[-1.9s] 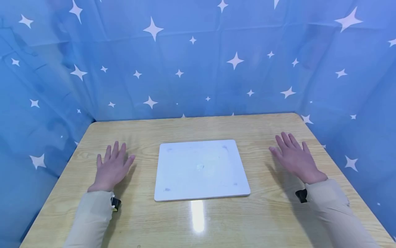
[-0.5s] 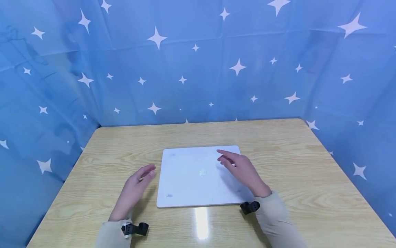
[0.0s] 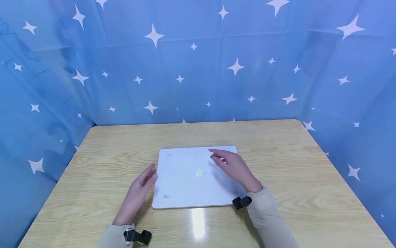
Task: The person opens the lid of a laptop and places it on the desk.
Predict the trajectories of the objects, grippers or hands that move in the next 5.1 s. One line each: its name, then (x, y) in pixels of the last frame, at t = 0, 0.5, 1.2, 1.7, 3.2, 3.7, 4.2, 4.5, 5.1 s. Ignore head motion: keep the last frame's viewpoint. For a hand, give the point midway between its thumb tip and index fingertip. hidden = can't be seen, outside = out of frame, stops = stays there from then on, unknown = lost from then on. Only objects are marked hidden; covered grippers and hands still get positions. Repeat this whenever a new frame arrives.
left hand: (159, 170) (170, 180) unknown
right hand: (216, 155) (210, 168) (201, 184) (198, 197) (201, 194) (203, 194) (205, 192) stops

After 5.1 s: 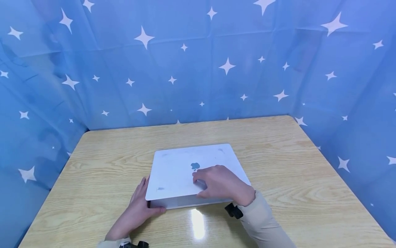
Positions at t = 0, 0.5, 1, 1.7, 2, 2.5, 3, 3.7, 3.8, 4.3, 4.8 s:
right hand: (203, 191) (205, 189) (206, 189) (198, 188) (198, 187) (198, 185) (197, 181) (197, 174) (197, 173) (199, 172) (199, 169)

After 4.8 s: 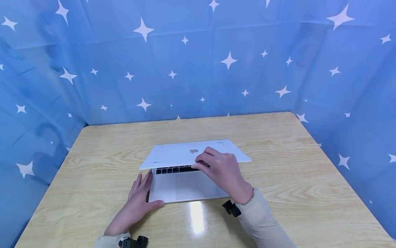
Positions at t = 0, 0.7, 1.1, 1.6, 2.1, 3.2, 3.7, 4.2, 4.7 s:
silver Apple laptop: (195, 169) (194, 169) (194, 169) (193, 168) (194, 167) (194, 163) (193, 161) stops
right hand: (200, 166) (199, 158) (198, 153) (197, 147) (197, 143) (196, 130) (196, 127) (196, 124) (196, 121)

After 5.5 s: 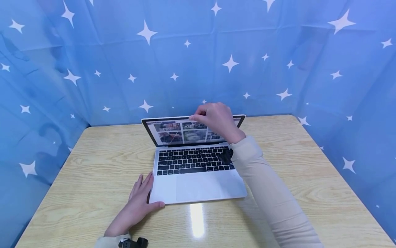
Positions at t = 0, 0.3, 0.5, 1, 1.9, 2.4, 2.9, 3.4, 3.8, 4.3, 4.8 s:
right hand: (197, 119) (197, 119) (197, 118) (197, 114) (195, 110) (196, 107) (195, 104) (197, 101) stops

